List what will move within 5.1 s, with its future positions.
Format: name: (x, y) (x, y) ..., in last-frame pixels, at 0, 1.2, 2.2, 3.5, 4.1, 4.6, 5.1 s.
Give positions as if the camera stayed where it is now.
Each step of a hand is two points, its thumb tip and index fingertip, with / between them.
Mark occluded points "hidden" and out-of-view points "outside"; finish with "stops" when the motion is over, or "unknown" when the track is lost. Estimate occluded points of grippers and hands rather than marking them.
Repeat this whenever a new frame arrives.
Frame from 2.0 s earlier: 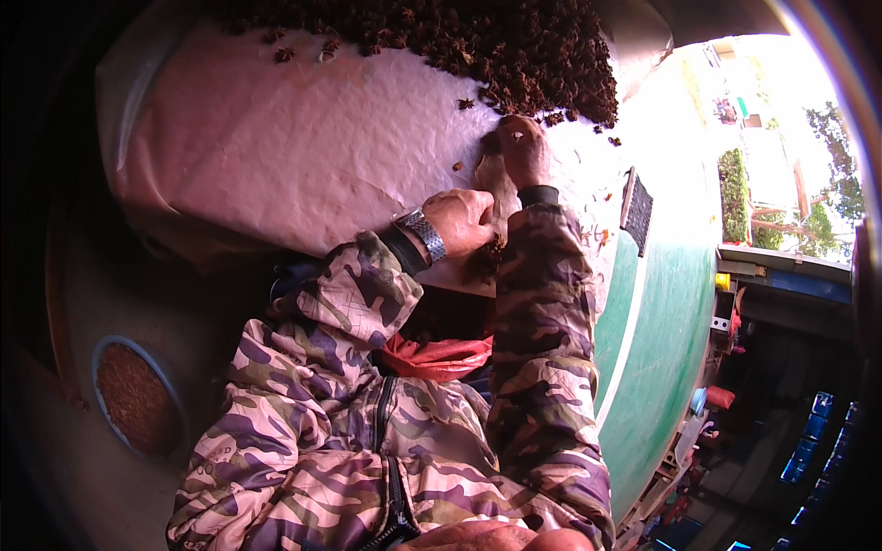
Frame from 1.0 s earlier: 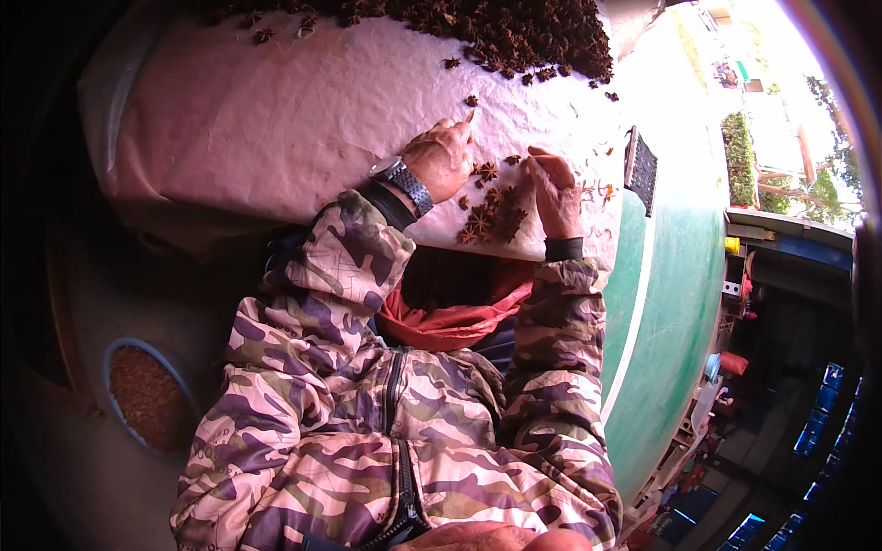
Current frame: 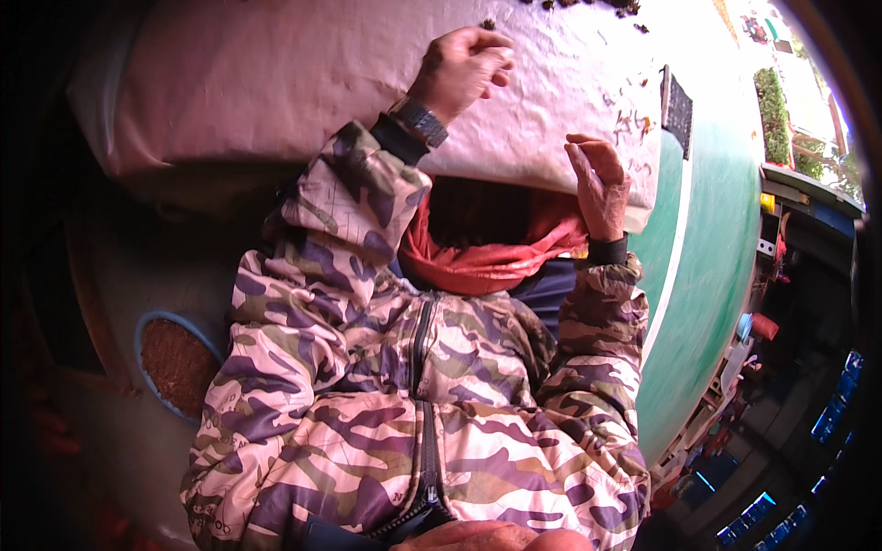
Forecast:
small bunch of star anise: hidden outside (535, 43) stops
left hand: (503, 52)/(509, 49) (463, 43)/(470, 39) (447, 29)/(455, 25) (510, 58)/(502, 58) (494, 39)/(493, 62) (496, 62)/(499, 67) (496, 62)/(499, 64)
right hand: (571, 146)/(571, 146) (502, 19)/(502, 14) (487, 60)/(492, 59) (513, 64)/(519, 55) (619, 107)/(624, 105) (534, 103)/(543, 109) (529, 108)/(540, 109)

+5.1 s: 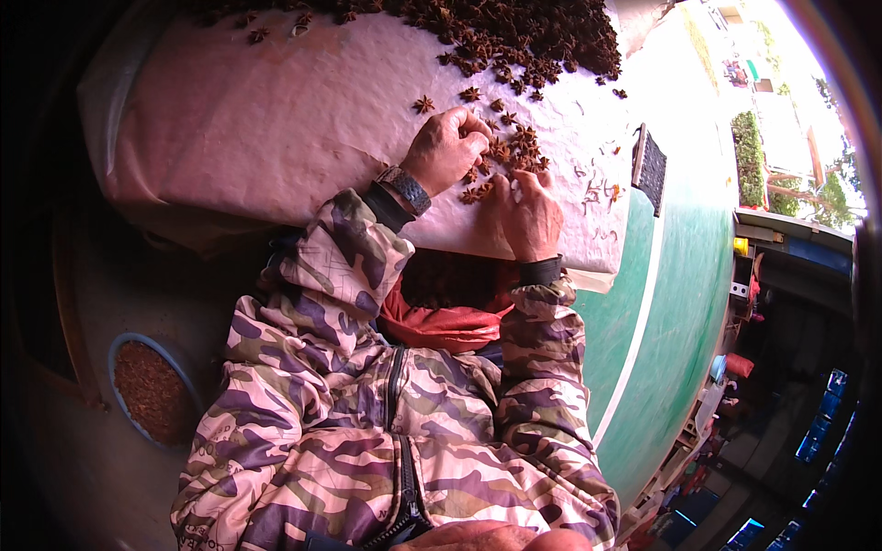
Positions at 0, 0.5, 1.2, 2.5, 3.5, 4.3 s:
left hand: (482, 135)/(485, 136) (508, 171)/(505, 163) (515, 177)/(521, 172) (511, 172)/(518, 173) (512, 169)/(508, 171) (430, 110)/(432, 99)
right hand: (508, 178)/(518, 178) (508, 182)/(513, 173) (526, 188)/(523, 178) (551, 178)/(556, 179) (518, 191)/(529, 200) (499, 195)/(506, 183)

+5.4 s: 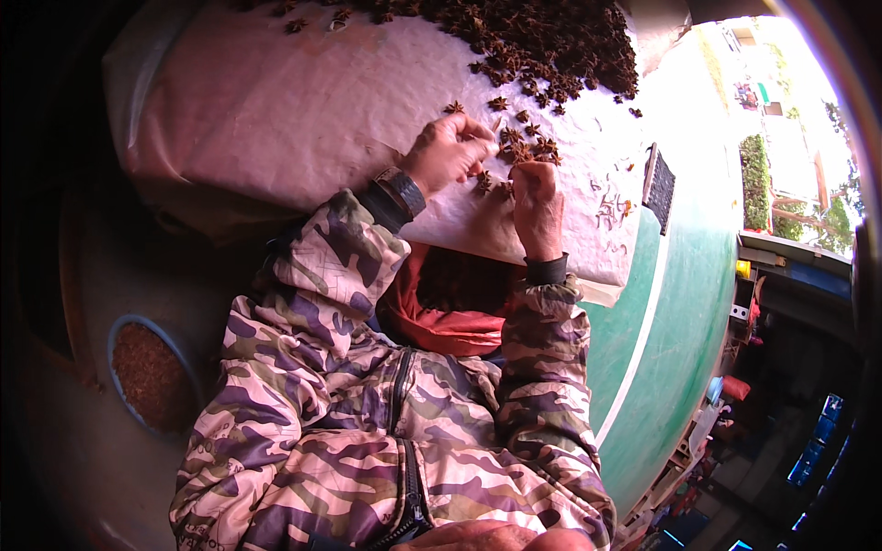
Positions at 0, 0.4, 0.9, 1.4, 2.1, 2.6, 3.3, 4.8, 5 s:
left hand: (495, 146)/(492, 141) (511, 189)/(509, 173) (469, 128)/(476, 121) (488, 132)/(485, 139) (507, 169)/(500, 184) (512, 174)/(503, 189) (507, 154)/(510, 162) (524, 204)/(522, 190) (530, 197)/(527, 201)
right hand: (518, 174)/(520, 170) (522, 183)/(521, 179) (518, 154)/(519, 153) (525, 148)/(531, 146) (521, 184)/(522, 177) (598, 176)/(605, 178) (528, 157)/(527, 156) (534, 192)/(542, 190) (546, 192)/(554, 191)

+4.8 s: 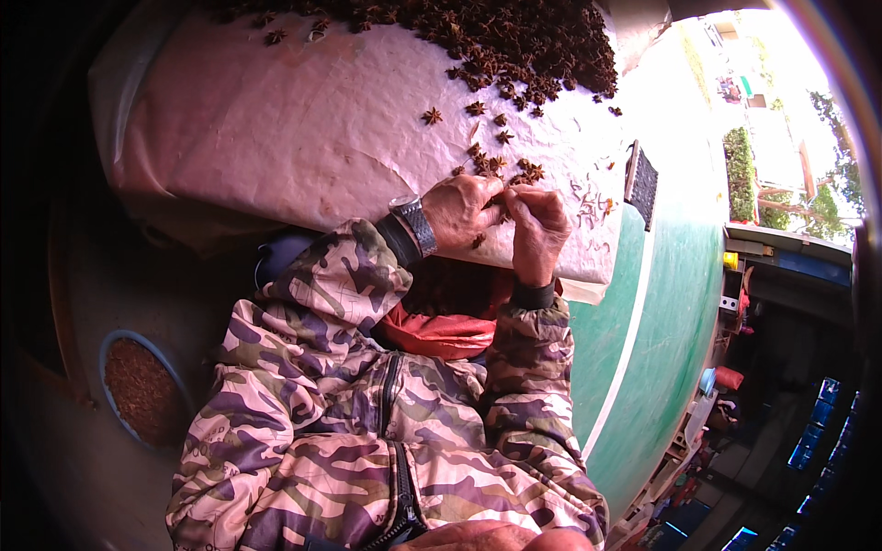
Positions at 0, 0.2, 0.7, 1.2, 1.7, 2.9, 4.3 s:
left hand: (504, 208)/(502, 195) (510, 200)/(507, 205) (514, 191)/(504, 193) (516, 197)/(503, 206) (465, 131)/(461, 150) (497, 187)/(482, 206) (498, 206)/(478, 202)
right hand: (513, 195)/(522, 194) (525, 195)/(533, 194) (547, 190)/(552, 192) (518, 200)/(527, 208) (526, 200)/(531, 202) (515, 194)/(517, 194) (529, 198)/(536, 194)

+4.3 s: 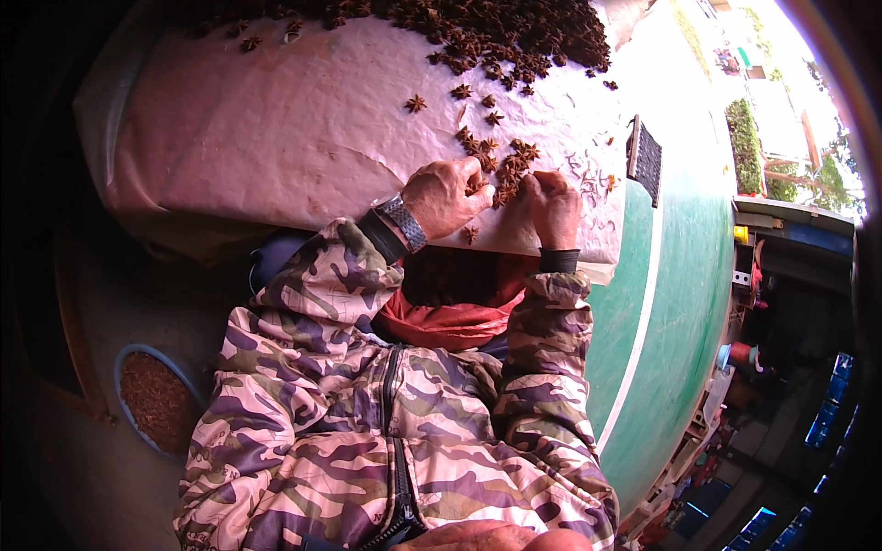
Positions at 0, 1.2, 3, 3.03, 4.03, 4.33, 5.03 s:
small bunch of star anise: hidden hidden hidden hidden outside (415, 7) (455, 117)
red sack: (446, 317) (446, 317) (450, 301) (447, 299) (431, 325) (430, 329) (434, 313)
left hand: (492, 190)/(472, 187) (492, 195)/(474, 189) (479, 211)/(485, 179) (479, 217)/(485, 183) (404, 22)/outside (414, 32)/outside (448, 175)/(456, 118)
right hand: (527, 179)/(534, 176) (560, 173)/(558, 175) (474, 247)/(485, 246) (465, 252)/(476, 250) (433, 322)/(449, 314) (431, 327)/(446, 318) (432, 295)/(448, 288)

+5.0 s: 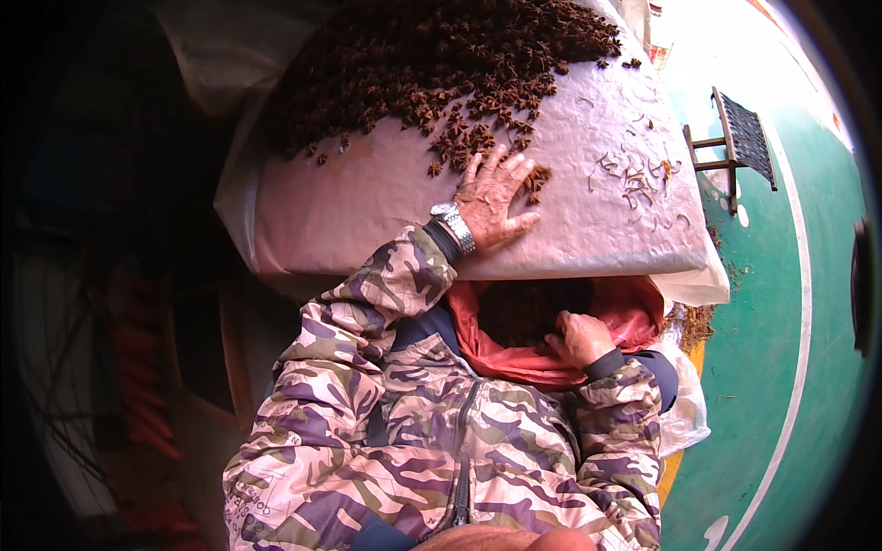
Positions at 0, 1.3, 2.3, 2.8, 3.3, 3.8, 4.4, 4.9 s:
small bunch of star anise: (499, 163) (507, 189) stops
left hand: (534, 217)/(526, 161) (524, 218)/(498, 174) (526, 209)/(526, 214) (473, 186)/(488, 189) (483, 180)/(493, 176) (530, 194)/(532, 190) (522, 194)/(525, 201) (512, 189)/(522, 192)
right hand: (549, 338)/(566, 330) (568, 212)/(572, 202) (532, 220)/(538, 215) (547, 191)/(552, 186) (537, 202)/(538, 187) (538, 207)/(539, 195) (651, 172)/(657, 164) (562, 209)/(577, 202)

